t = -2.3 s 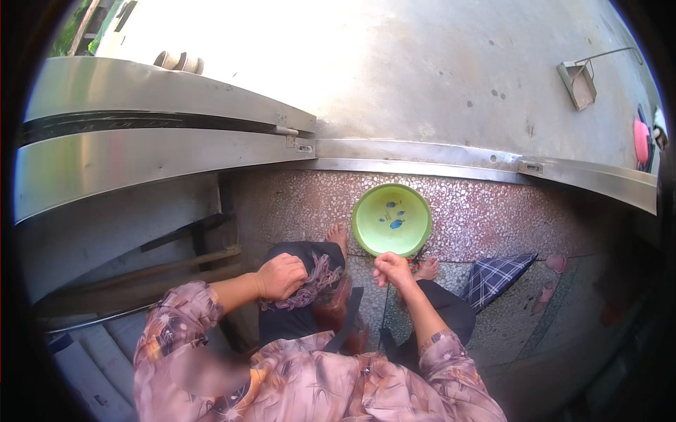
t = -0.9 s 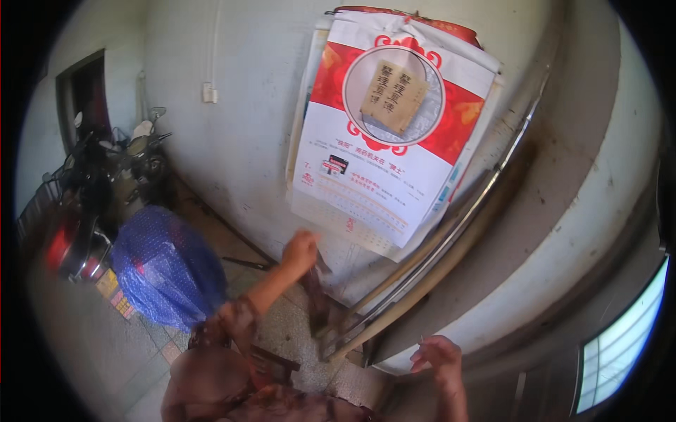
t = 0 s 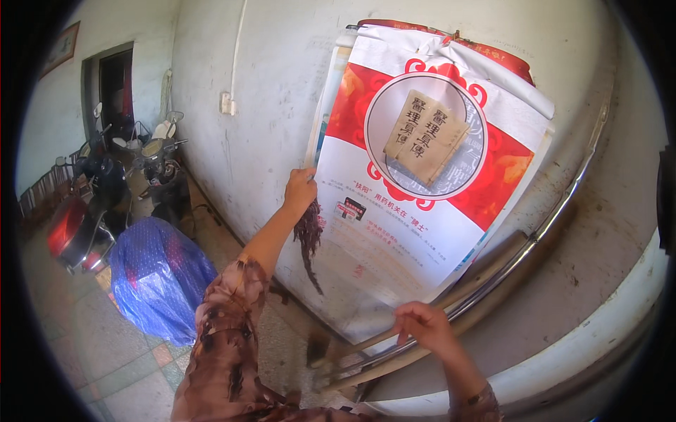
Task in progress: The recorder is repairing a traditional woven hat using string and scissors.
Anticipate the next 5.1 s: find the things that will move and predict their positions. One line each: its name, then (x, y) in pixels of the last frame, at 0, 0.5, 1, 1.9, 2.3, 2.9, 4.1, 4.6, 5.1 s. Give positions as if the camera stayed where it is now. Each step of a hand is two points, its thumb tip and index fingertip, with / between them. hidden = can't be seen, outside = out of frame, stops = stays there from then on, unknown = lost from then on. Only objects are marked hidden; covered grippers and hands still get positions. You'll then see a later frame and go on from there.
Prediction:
bundle of purple-brown string: (308, 232) (297, 241) (290, 247) (293, 254) (296, 255) (295, 257) (289, 256) (290, 254) (275, 259)
red and white wall calendar: (423, 169) (416, 159) (411, 158) (414, 161) (417, 160) (416, 163) (416, 163) (418, 164) (412, 165)
left hand: (311, 181)/(311, 170) (317, 192)/(313, 193) (314, 198)/(305, 202) (316, 200)/(318, 195) (321, 201)/(319, 195) (320, 203)/(315, 202) (313, 204)/(313, 203) (310, 204)/(308, 203) (287, 212)/(283, 213)
right hand: (402, 321)/(395, 315) (347, 198)/(345, 195) (330, 191)/(329, 190) (323, 190)/(330, 190) (331, 181)/(334, 187) (318, 194)/(317, 190) (320, 194)/(320, 190) (319, 196)/(319, 191) (291, 143)/(285, 136)

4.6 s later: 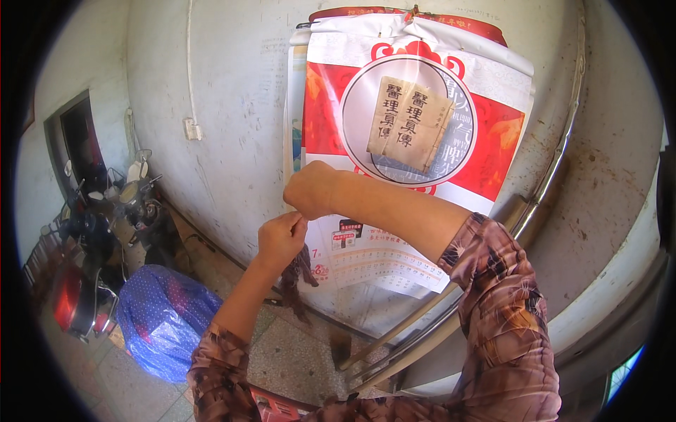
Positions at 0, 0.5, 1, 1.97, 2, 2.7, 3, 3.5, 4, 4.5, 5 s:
bundle of purple-brown string: (296, 276) (281, 283) (278, 333) (360, 364) (361, 367) (386, 358) (431, 276) outside (424, 6) (479, 38) hidden
left hand: (303, 219)/(301, 218) (280, 232)/(277, 233) (282, 272)/(283, 277) (315, 378)/(325, 372) (324, 378)/(331, 373) (318, 389)/(328, 382) (324, 382)/(332, 379) (303, 373)/(311, 358) (285, 365)/(290, 361) (327, 372)/(328, 368) (321, 418)/(320, 414)
right hand: (311, 209)/(310, 204) (270, 161)/(261, 155) (296, 330)/(272, 312) (458, 319)/(445, 303) (446, 323)/(433, 300) (437, 350)/(414, 340) (474, 255)/(466, 235) outside (467, 15)/(464, 12) (489, 123)/(481, 104) outside

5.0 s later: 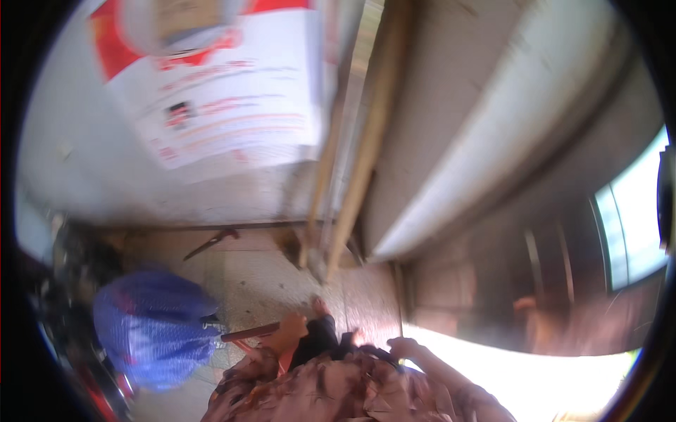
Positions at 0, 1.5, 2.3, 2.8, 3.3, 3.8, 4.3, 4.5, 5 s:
woven conical hat with blue plaid cover: hidden outside outside (358, 403) (351, 401) (376, 371) (378, 369) (376, 380) (377, 385)
left hand: (303, 329)/(300, 324) (268, 284)/(271, 280) (364, 323)/(371, 322) (394, 379)/(410, 377) (390, 369)/(398, 369) (362, 339)/(368, 336) (361, 340)/(367, 337) (363, 342)/(370, 340) (367, 344)/(373, 342)
right hand: (388, 353)/(385, 346) (341, 410)/(341, 408) (348, 410)/(348, 410) outside outside (342, 384)/(344, 387) (343, 375)/(348, 383) (364, 378)/(368, 384) outside/(375, 420)

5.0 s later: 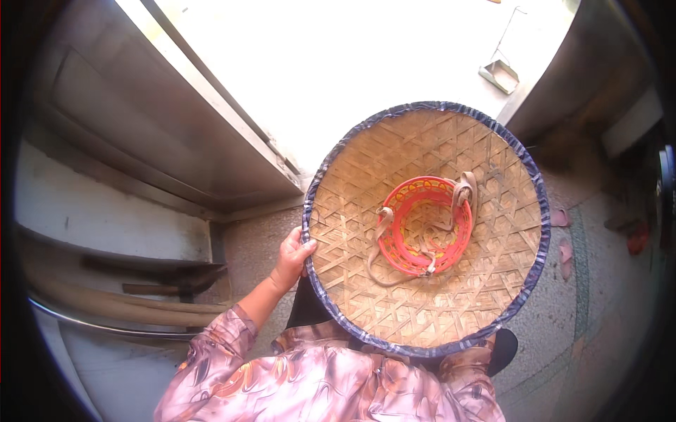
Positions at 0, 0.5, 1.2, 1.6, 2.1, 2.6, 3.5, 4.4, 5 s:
woven conical hat with blue plaid cover: (426, 228) (425, 229) (423, 216) (422, 211) (426, 219) (426, 229) (427, 218) stops
orange-handled scissors: hidden (553, 226) (537, 219) (542, 205) (368, 246) (378, 247) stops
left hand: (313, 243)/(314, 231) (324, 257)/(326, 246) (316, 227)/(322, 219) (330, 221)/(331, 216) (310, 216)/(311, 198) (308, 247)/(307, 228) (311, 211)/(311, 210) (314, 230)/(313, 228) (308, 235)/(310, 229)
right hand: (526, 236)/(518, 233) (546, 224)/(556, 220) (540, 226)/(552, 202) (546, 204)/(564, 184) (368, 270)/(383, 266) (327, 249)/(337, 239) (338, 229)/(337, 218) (323, 239)/(325, 238) (324, 237)/(322, 243)

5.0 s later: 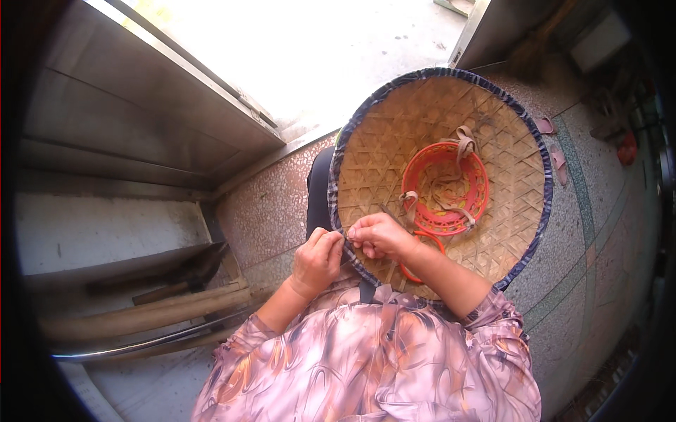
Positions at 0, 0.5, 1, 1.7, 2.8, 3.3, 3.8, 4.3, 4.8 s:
right hand: (351, 233)/(351, 238) (352, 235)/(350, 240) (360, 247)/(346, 238) (379, 247)/(343, 234) (347, 235)/(348, 235) (347, 234)/(349, 233) (354, 233)/(356, 231) (353, 236)/(351, 228) (354, 239)/(350, 225)

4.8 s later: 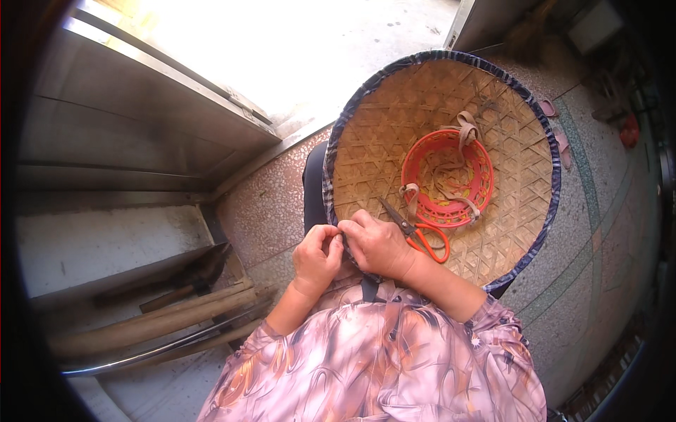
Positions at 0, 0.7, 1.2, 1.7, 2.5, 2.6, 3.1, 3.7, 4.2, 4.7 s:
left hand: (338, 237)/(336, 234) (328, 235)/(326, 231) (342, 239)/(344, 226) (338, 237)/(330, 224) (339, 234)/(327, 195) (339, 234)/(328, 196) (339, 236)/(340, 207) (345, 235)/(346, 225) (344, 240)/(345, 230) (340, 215)/(335, 214)
right hand: (354, 240)/(349, 227) (355, 235)/(356, 232) (355, 234)/(357, 231) (356, 234)/(355, 232) (358, 233)/(358, 232) (359, 232)/(359, 231) (364, 230)/(363, 229) (366, 227)/(364, 229) (355, 233)/(354, 230) (356, 241)/(347, 233)

